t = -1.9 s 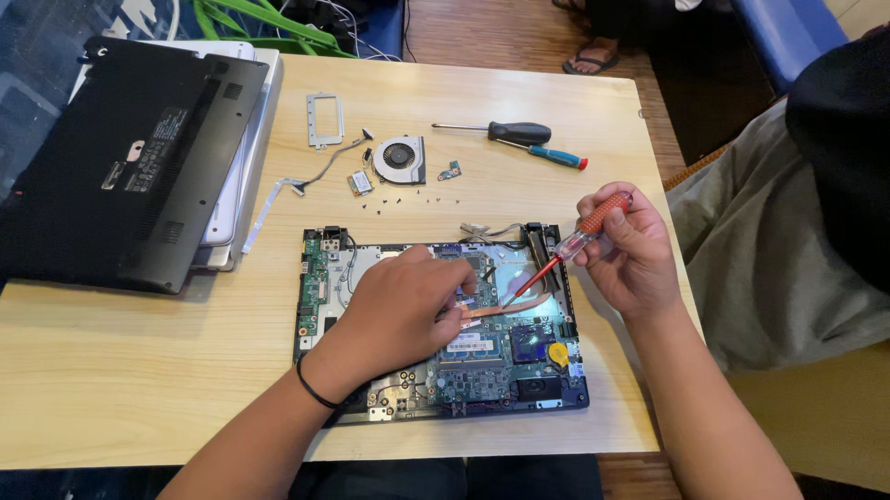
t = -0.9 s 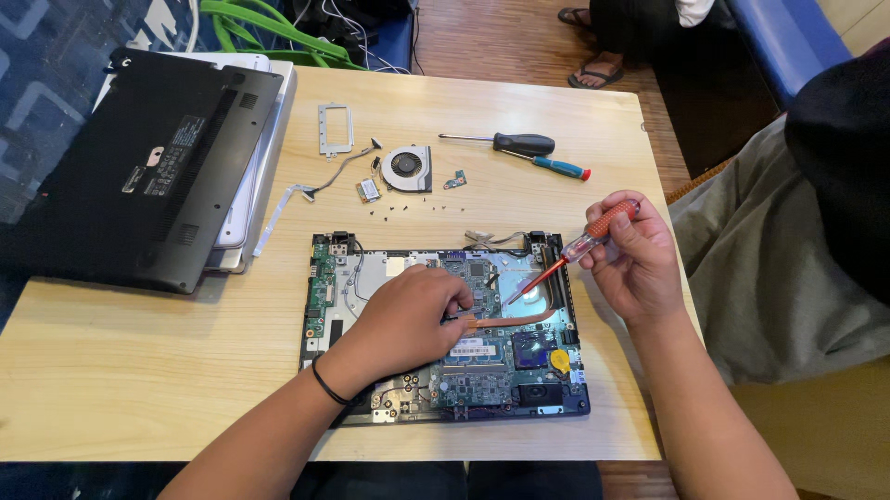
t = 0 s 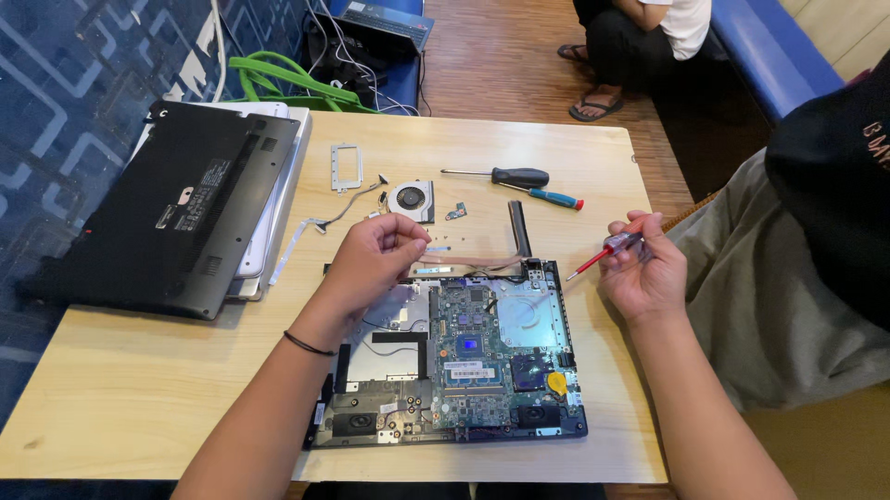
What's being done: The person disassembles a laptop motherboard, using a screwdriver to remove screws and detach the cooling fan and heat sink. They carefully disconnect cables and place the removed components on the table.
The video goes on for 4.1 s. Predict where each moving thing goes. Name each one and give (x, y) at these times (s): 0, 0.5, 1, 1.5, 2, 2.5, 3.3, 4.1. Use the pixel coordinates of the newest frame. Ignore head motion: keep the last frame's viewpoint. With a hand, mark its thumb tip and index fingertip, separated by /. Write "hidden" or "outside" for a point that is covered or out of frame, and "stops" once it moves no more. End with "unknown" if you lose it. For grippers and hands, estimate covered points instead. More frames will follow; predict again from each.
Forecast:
red-handled screwdriver: (612, 246) (598, 259) (577, 266) (582, 262) (596, 273) (600, 304) stops
copper heat sink with black fins: (484, 262) (471, 193) (437, 158) (448, 167) (455, 174) stops
left hand: (421, 248)/(425, 239) (418, 177)/(419, 174) (395, 154)/(392, 155) (401, 161)/(403, 166) (484, 359)/(495, 314) (498, 442)/(512, 347) (497, 452)/(515, 347) (493, 453)/(517, 350)
right hand: (656, 215)/(633, 214) (639, 220)/(617, 219) (610, 225)/(591, 222) (615, 221)/(600, 223) (607, 244)/(627, 218) (608, 285)/(630, 255) (605, 287)/(623, 258) (607, 287)/(622, 254)

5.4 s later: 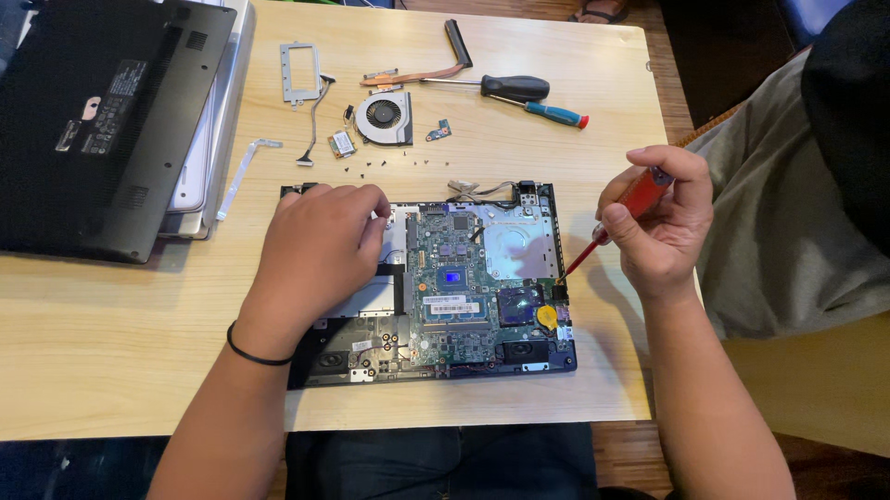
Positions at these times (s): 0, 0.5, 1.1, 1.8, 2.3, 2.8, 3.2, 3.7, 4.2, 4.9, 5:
red-handled screwdriver: (606, 231) (608, 236) (608, 274) (607, 261) (607, 264) (597, 256) (597, 266) (610, 257) (642, 238) (659, 318) (649, 333)
left hand: (376, 224)/(380, 222) (403, 248)/(406, 234) (547, 293)/(567, 246) (622, 286)/(613, 260) (608, 289)/(610, 278) (578, 272)/(614, 258) (587, 276)/(604, 275) (603, 275)/(585, 256) (555, 254)/(571, 235) (421, 175)/(410, 174) (406, 178)/(396, 171)
right hand: (607, 206)/(636, 159) (600, 215)/(632, 173) (618, 280)/(629, 282) (663, 273)/(615, 253) (632, 281)/(600, 247) (582, 273)/(599, 244) (601, 279)/(592, 248) (588, 261)/(611, 244) (696, 234)/(665, 231) (699, 310)/(699, 307) (678, 321)/(681, 324)

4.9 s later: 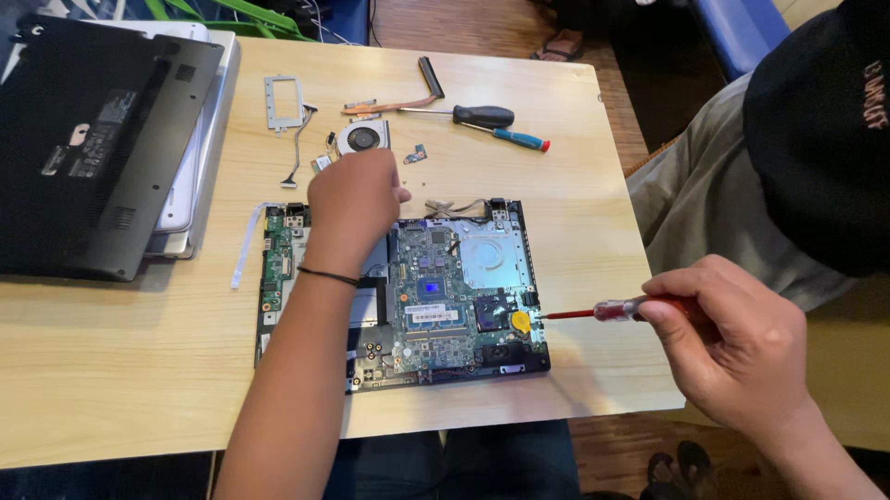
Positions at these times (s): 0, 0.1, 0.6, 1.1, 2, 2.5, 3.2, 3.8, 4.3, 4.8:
red-handled screwdriver: (615, 310) (608, 325) (596, 338) (564, 344) (551, 325) (545, 317) (548, 320) (550, 322) (596, 286) (572, 303)
left hand: (398, 194)/(388, 193) (384, 197)/(374, 191) (366, 199)/(355, 194) (516, 282)/(524, 275) (579, 357)/(573, 334) (572, 344)/(565, 339) (573, 357)/(583, 321) (573, 357)/(560, 329) (520, 294)/(526, 298) (387, 185)/(368, 191)
right hand: (647, 300)/(647, 298) (631, 312)/(634, 315) (609, 325)/(613, 333) (561, 330)/(600, 340) (556, 346)/(572, 326) (656, 361)/(566, 321) (617, 332)/(533, 305) (571, 336)/(567, 320) (620, 284)/(628, 275) (588, 305)/(594, 293)

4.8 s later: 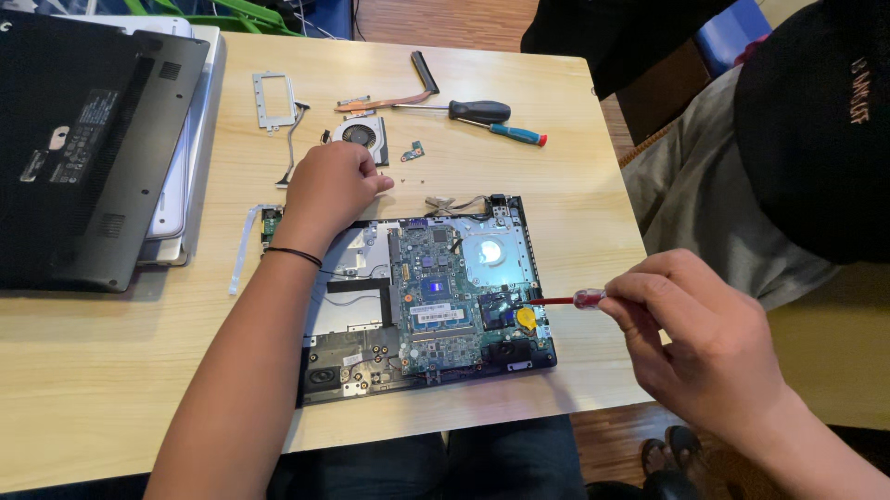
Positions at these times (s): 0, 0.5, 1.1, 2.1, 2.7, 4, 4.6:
red-handled screwdriver: (588, 299) (543, 321) (528, 352) (521, 343) (509, 344) hidden hidden
left hand: (389, 183)/(369, 191) (412, 290)/(434, 263) outside (519, 356)/(532, 354) (526, 370)/(532, 371) (521, 381)/(528, 344) (491, 367)/(514, 354)
right hand: (605, 300)/(611, 288) (560, 321)/(562, 316) (543, 348)/(541, 342) (541, 349)/(518, 331) (551, 343)/(529, 347) (499, 367)/(500, 326) (492, 373)/(493, 344)

